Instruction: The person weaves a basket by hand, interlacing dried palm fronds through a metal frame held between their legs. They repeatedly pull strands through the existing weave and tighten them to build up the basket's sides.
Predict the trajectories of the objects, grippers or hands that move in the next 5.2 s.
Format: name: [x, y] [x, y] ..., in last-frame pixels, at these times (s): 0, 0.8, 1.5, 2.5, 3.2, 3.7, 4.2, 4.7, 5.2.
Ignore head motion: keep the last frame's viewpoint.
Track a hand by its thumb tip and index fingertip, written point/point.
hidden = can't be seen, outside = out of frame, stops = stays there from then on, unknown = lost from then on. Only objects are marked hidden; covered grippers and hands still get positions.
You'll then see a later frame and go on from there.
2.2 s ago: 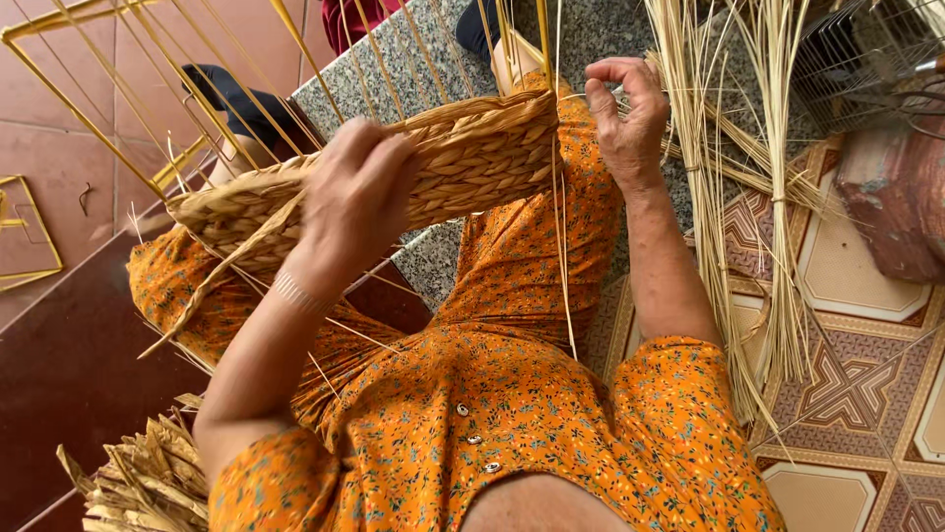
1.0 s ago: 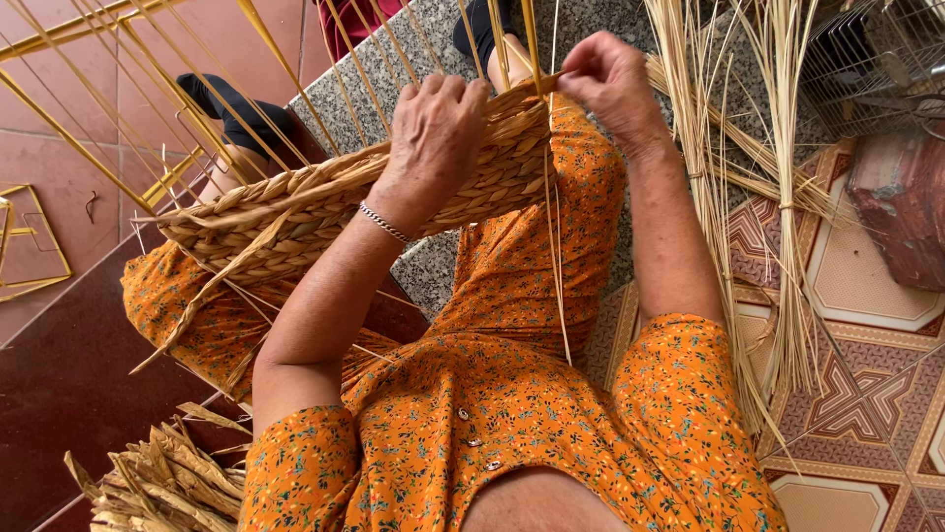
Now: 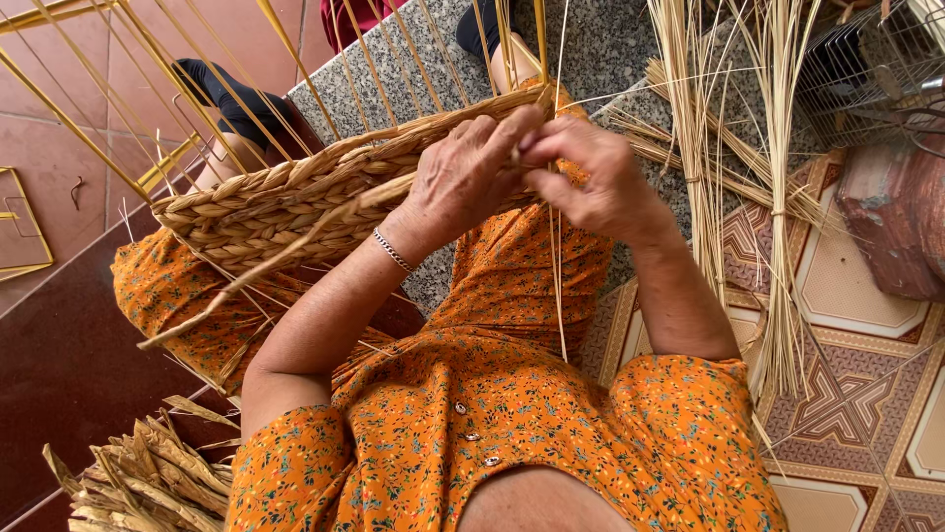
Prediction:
woven basket on yellow metal frame: [347, 166] [350, 174] [338, 180] [346, 180] [349, 180] [347, 180] [347, 190] [352, 186] [351, 182]
long dried palm frond: [332, 217] [349, 95] [350, 124] [206, 75] [329, 217] [310, 228] [331, 233] [343, 284] [407, 269]
short dried palm frond: [592, 73] [517, 62] [365, 219] [477, 203] [483, 177] [399, 85] [493, 267] [445, 101] [409, 150]
left hand: [514, 168]/[516, 120] [507, 146]/[522, 124] [476, 68]/[488, 83] [450, 123]/[365, 28] [482, 202]/[450, 170] [429, 119]/[432, 118] [465, 64]/[467, 62] [468, 208]/[472, 149] [419, 158]/[429, 142]
right hand: [534, 181]/[535, 165] [537, 100]/[541, 94] [529, 104]/[527, 98] [522, 116]/[513, 113] [516, 71]/[512, 67] [505, 114]/[504, 103] [516, 99]/[509, 105] [506, 109]/[504, 112] [506, 82]/[521, 64]

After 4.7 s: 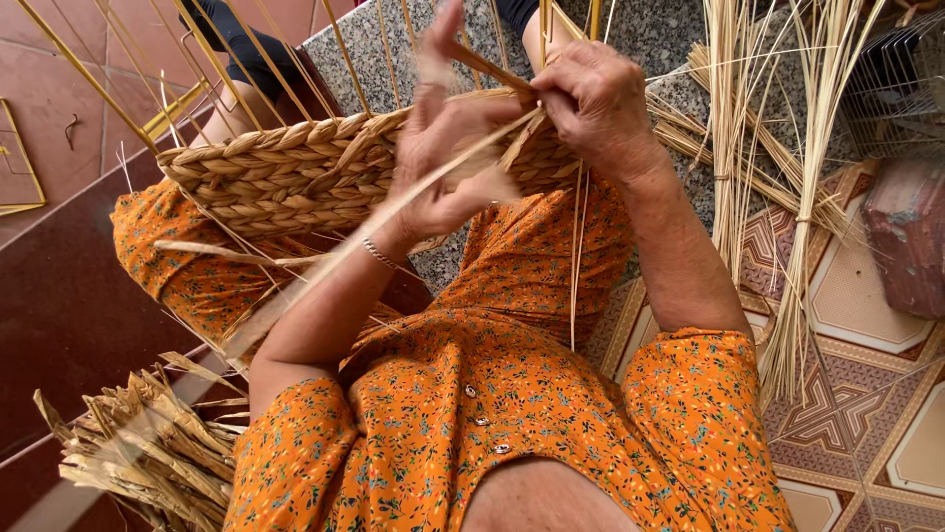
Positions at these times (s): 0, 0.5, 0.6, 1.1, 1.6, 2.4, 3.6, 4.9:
long dried palm frond: [347, 251] [415, 241] [348, 249] [306, 205] [355, 112] [436, 8] [310, 133] [380, 254]
short dried palm frond: [480, 64] [429, 114] [479, 98] [402, 102] [311, 107] [473, 125] [475, 131] [439, 79]
left hand: [496, 188]/[508, 122] [438, 124]/[452, 107] [469, 148]/[461, 111] [421, 85]/[425, 76] [486, 104]/[464, 45] [448, 22]/[464, 23] [451, 168]/[434, 143] [433, 121]/[436, 80]
right hand: [542, 80]/[539, 83] [545, 50]/[564, 31] [555, 43]/[551, 23] [519, 107]/[521, 79] [528, 75]/[531, 78] [539, 72]/[531, 70] [497, 67]/[490, 59] [482, 82]/[488, 85]

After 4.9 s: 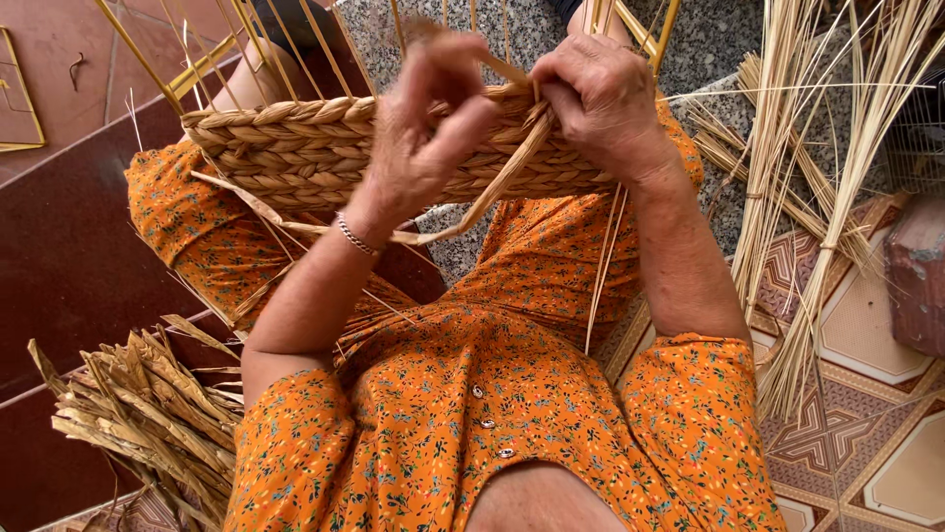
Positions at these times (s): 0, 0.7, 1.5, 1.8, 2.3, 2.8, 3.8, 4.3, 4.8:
long dried palm frond: [406, 236] [422, 232] [457, 20] [451, 13] [309, 53] [326, 165] [328, 134] [296, 143] [314, 198]
short dried palm frond: [495, 64] [474, 90] [461, 149] [457, 170] [503, 182] [501, 182] [489, 178] [462, 76] [520, 7]
left hand: [487, 107]/[492, 65] [438, 136]/[439, 105] [504, 123]/[514, 90] [539, 15]/[529, 14] [489, 141]/[476, 67] [400, 170]/[393, 158] [498, 180]/[458, 129] [431, 70]/[432, 56] [493, 40]/[483, 42]
right hand: [536, 73]/[541, 77] [543, 53]/[548, 42] [538, 86]/[547, 76] [543, 89]/[545, 75] [522, 86]/[520, 86] [527, 59]/[523, 64] [525, 64]/[549, 16] [500, 98]/[504, 84] [507, 83]/[506, 79]

